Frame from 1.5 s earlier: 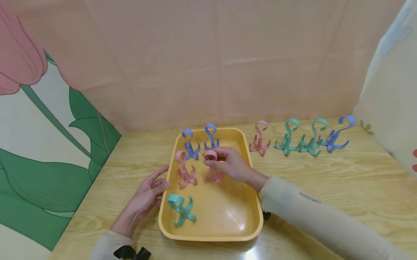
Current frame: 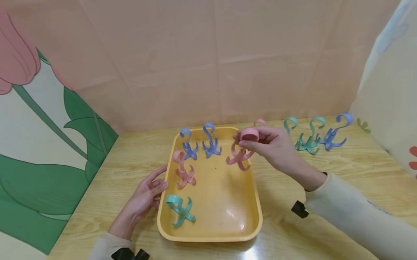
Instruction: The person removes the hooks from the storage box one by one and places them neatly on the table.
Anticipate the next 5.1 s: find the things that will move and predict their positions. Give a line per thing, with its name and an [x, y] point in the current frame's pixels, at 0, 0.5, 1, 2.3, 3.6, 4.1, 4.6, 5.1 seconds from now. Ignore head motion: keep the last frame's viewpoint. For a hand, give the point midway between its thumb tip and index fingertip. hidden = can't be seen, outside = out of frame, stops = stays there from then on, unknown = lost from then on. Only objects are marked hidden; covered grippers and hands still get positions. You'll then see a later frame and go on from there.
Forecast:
pink plastic hook: [242, 151] [269, 153] [277, 158] [266, 163] [265, 156] stops
right hand: [246, 141] [276, 141] [282, 147] [271, 153] [272, 142] [265, 123] [235, 115] [215, 114]

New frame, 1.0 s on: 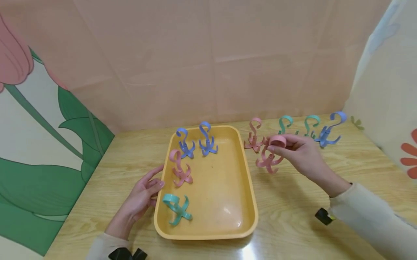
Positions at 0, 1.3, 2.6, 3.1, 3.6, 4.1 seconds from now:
pink plastic hook: [272, 156] [261, 161] [260, 154] stops
right hand: [278, 145] [267, 151] [267, 140] [260, 121] [231, 114] [211, 113]

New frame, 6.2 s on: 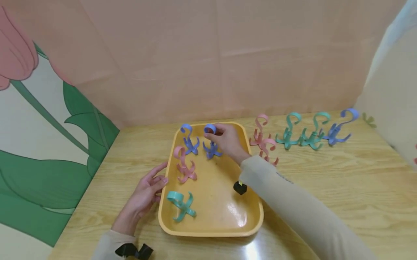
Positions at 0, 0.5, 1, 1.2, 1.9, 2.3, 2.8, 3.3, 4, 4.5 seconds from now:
blue plastic hook: [212, 144] [207, 146] [206, 152] [205, 155] [219, 160] [243, 161] [286, 151] [297, 154] [294, 157] [293, 159]
right hand: [213, 134] [208, 138] [206, 143] [205, 146] [222, 148] [250, 149] [296, 140] [308, 143] [304, 145] [300, 147]

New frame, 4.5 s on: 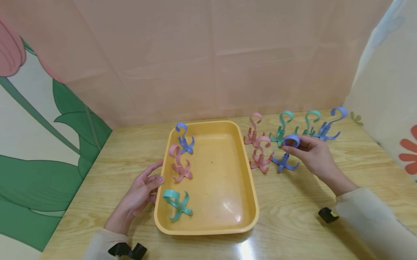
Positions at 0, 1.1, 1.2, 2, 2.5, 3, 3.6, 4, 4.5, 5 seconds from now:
right hand: [293, 145] [288, 121] [281, 122] [197, 158] [168, 187] [161, 195] [164, 197] [172, 200] stops

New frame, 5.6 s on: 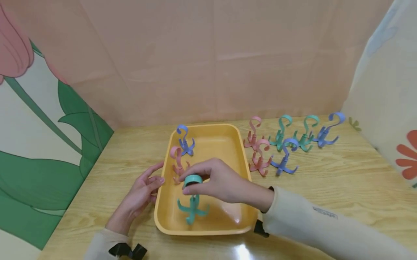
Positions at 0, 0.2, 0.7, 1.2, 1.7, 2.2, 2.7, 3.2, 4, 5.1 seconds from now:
green plastic hook: [194, 200] [200, 195] [227, 177] [256, 175] [297, 175] [317, 172] [316, 163] [312, 160] stops
right hand: [188, 188] [200, 180] [232, 164] [265, 163] [307, 163] [327, 157] [325, 150] [320, 148] [317, 154] [314, 134]

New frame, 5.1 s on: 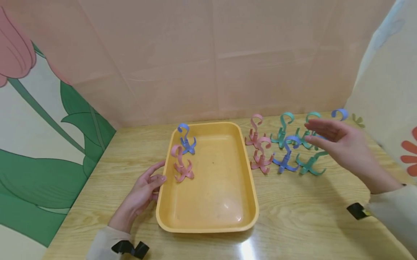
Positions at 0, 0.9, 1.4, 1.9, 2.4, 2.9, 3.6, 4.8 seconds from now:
right hand: [316, 131] [250, 134] [220, 134] [196, 140] [185, 144] [182, 150] [185, 152] [184, 153]

